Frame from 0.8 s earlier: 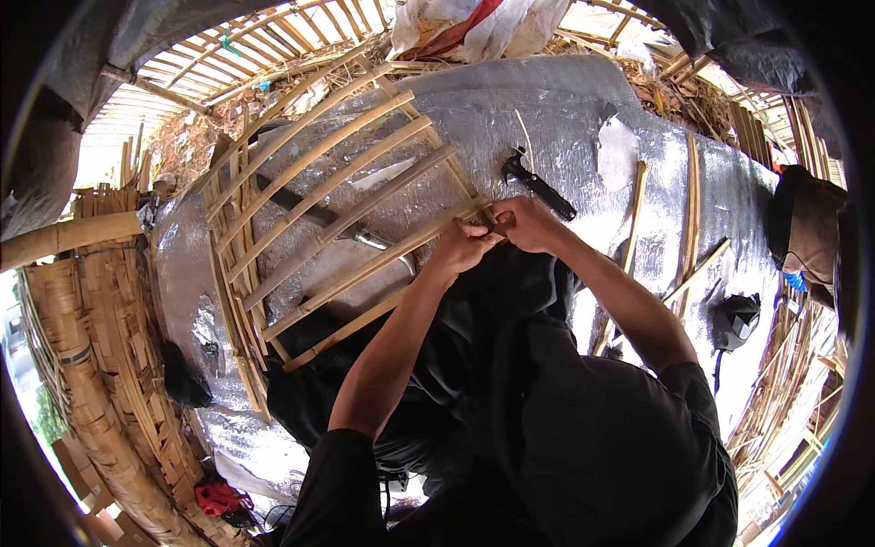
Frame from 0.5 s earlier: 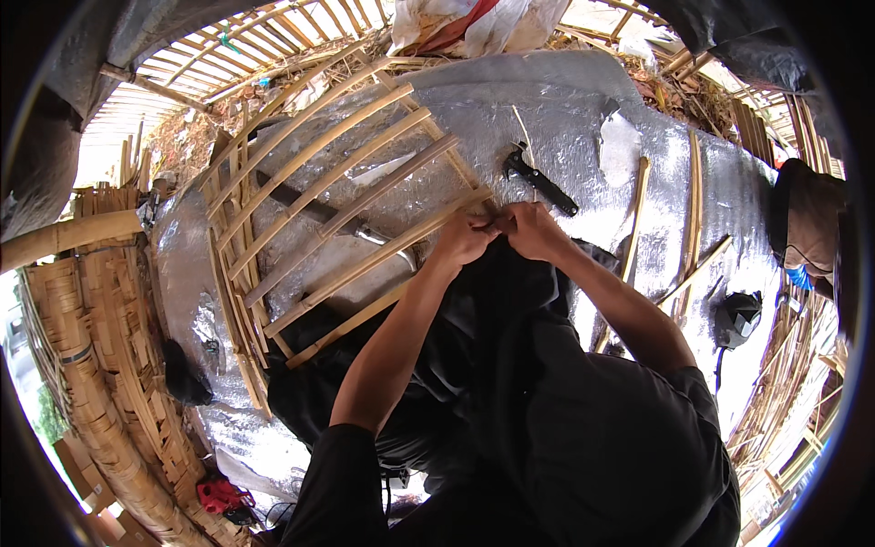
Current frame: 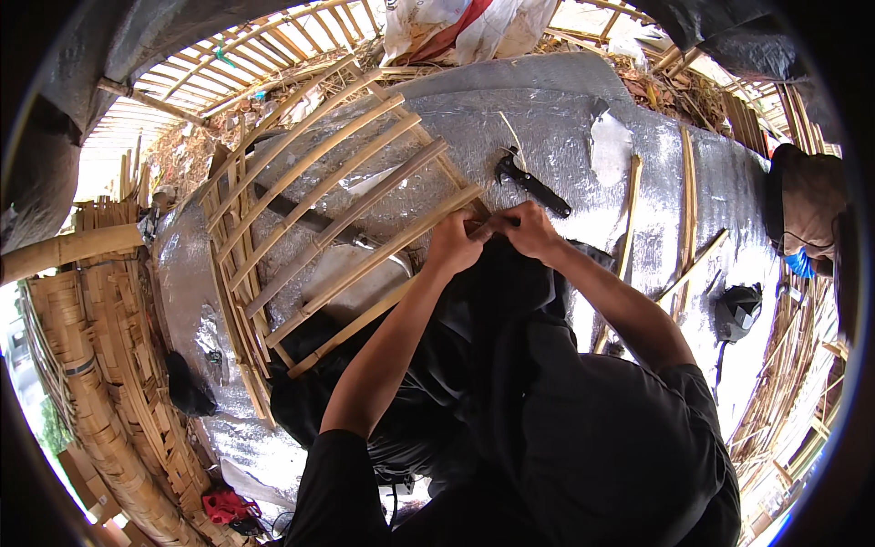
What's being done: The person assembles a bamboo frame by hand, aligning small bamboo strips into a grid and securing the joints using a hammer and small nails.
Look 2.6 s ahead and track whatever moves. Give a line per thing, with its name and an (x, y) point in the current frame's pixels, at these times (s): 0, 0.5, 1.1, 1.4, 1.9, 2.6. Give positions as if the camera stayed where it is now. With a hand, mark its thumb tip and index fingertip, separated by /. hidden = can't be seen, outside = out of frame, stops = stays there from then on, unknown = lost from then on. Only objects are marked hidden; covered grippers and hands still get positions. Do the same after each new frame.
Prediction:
bamboo slat grid frame: (346, 209) (347, 207) (346, 203) (335, 209) (323, 201) (335, 209)
left hand: (489, 228)/(480, 225) (489, 227)/(488, 198) (240, 266)/(243, 262) (255, 321)/(270, 320) (261, 340)/(278, 344) (310, 370)/(298, 370)
right hand: (495, 222)/(492, 221) (493, 224)/(493, 224) (506, 212)/(503, 213) (508, 205)/(505, 208) (513, 181)/(510, 183) (491, 150)/(492, 155)

